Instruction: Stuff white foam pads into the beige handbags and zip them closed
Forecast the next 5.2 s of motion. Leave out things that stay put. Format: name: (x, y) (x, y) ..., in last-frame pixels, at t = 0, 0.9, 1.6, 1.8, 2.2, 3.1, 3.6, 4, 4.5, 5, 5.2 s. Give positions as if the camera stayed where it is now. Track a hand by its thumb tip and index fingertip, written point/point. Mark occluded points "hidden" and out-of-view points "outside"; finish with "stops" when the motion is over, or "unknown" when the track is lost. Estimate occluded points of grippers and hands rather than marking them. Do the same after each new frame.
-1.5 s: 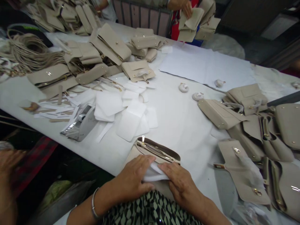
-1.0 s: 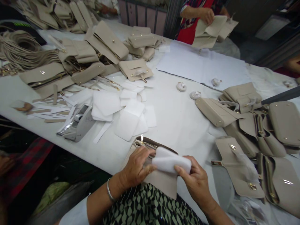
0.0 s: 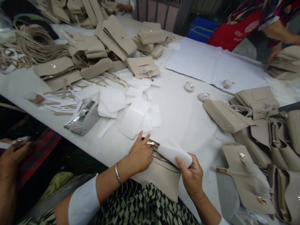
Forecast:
beige handbag with gold zipper: (158, 170) (156, 170) (154, 170) (154, 170) (154, 170) (152, 172) (152, 171) (153, 171) (152, 171) (152, 170) (151, 174)
white foam pad: (174, 153) (161, 155) (153, 150) (151, 150) (154, 150) (152, 155) (153, 151) (154, 153) (149, 149) stops
left hand: (154, 156)/(152, 151) (150, 163)/(149, 156) (152, 162)/(150, 156) (153, 162)/(151, 155) (153, 161)/(151, 157) (152, 162)/(149, 158) (152, 161)/(148, 158) (152, 159)/(148, 157) (148, 157)/(148, 155) (147, 159)/(147, 157) (149, 158)/(149, 154)
right hand: (180, 158)/(183, 156) (172, 161)/(167, 161) (155, 148)/(154, 142) (154, 150)/(153, 145) (157, 152)/(156, 145) (158, 160)/(155, 156) (158, 158)/(159, 154) (159, 155)/(161, 155) (153, 153)/(151, 146) (148, 152)/(147, 149) (151, 152)/(149, 147)

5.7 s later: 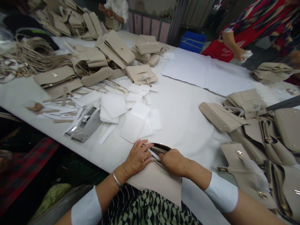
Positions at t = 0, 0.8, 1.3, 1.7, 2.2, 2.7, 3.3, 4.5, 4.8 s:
white foam pad: (155, 154) (171, 156) hidden hidden hidden hidden hidden hidden hidden
left hand: (153, 159)/(150, 157) (175, 163)/(170, 159) (176, 172)/(173, 166) (176, 176)/(175, 168) (172, 164)/(172, 161) (170, 161)/(170, 164) (172, 163)/(172, 164) (146, 147)/(150, 147) (150, 151)/(155, 147)
right hand: (165, 161)/(163, 161) (180, 165)/(178, 158) (179, 164)/(176, 165) (178, 166)/(174, 166) (181, 166)/(175, 159) (181, 167)/(174, 160) (183, 169)/(178, 165) (159, 153)/(154, 153) (159, 152)/(153, 150)

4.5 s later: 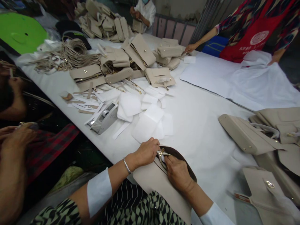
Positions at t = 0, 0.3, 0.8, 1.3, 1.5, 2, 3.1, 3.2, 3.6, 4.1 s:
beige handbag with gold zipper: (163, 180) (164, 181) (163, 180) (162, 178) (162, 179) (162, 178) (162, 173) (163, 173) (159, 171) (159, 170)
left hand: (157, 151)/(161, 151) (161, 156)/(166, 153) (160, 157)/(164, 153) (159, 155)/(162, 151) (160, 156)/(163, 154) (161, 156)/(162, 154) (162, 153)/(161, 152) stops
right hand: (170, 160)/(165, 158) (170, 159)/(164, 156) (168, 157)/(165, 153) (166, 154)/(167, 153) (167, 154)/(167, 154) (165, 160)/(160, 155) (163, 152)/(163, 154) (164, 153)/(163, 155) (169, 158)/(165, 159) (191, 181)/(185, 181)

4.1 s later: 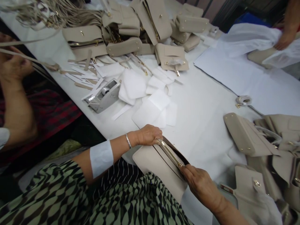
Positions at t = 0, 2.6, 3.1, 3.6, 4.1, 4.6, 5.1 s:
beige handbag with gold zipper: (163, 164) hidden hidden outside stops
beige handbag with gold zipper: (172, 58) (171, 55) (177, 44) (230, 111) (173, 164) (166, 159) (167, 157)
right hand: (187, 173)/(180, 172) (180, 64)/(180, 66) (186, 33)/(186, 40) (225, 117)/(232, 127) (164, 146)/(167, 151) (175, 158)/(172, 158) (182, 144)/(185, 150)

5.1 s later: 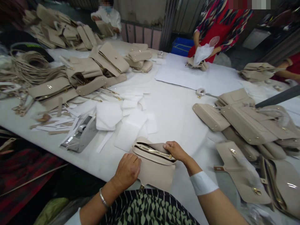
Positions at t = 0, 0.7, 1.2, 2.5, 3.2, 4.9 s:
beige handbag with gold zipper: (154, 164) (154, 163) (156, 160) (149, 164) (149, 177) (156, 171)
white foam pad: (127, 136) (127, 136) (127, 136) (124, 133) (140, 135) hidden
left hand: (138, 165)/(140, 166) (178, 154)/(176, 155) (157, 139)/(156, 138) (125, 133)/(119, 131) (147, 142)/(140, 128) (147, 157)/(151, 157)
right hand: (164, 147)/(169, 151) (173, 147)/(170, 142) (175, 148)/(174, 147) (159, 150)/(157, 146) (145, 155)/(145, 130) unknown

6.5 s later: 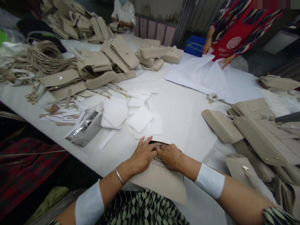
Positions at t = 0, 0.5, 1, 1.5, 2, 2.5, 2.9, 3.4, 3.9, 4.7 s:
beige handbag with gold zipper: (160, 172) (160, 168) (170, 173) (165, 180) (163, 185) (162, 184) (162, 185) (163, 187) (162, 187) (164, 179)
white foam pad: (158, 152) (163, 151) (172, 155) (171, 163) (169, 167) (167, 162) (168, 167) (169, 165) (168, 164) (167, 157)
left hand: (152, 155)/(155, 157) (156, 150)/(158, 153) (163, 156)/(164, 158) (162, 164)/(166, 165) (160, 161)/(161, 163) (160, 164)/(162, 165) (161, 166)/(164, 166) (163, 168)/(163, 167) (161, 157)/(162, 156) (160, 154)/(162, 154)
right hand: (163, 155)/(158, 149) (168, 153)/(166, 152) (182, 158)/(180, 163) (178, 169)/(175, 167) (177, 175)/(176, 175) (170, 164)/(172, 168) (170, 175)/(173, 179) (167, 168)/(170, 172) (167, 173)/(170, 174) (168, 167)/(164, 162)

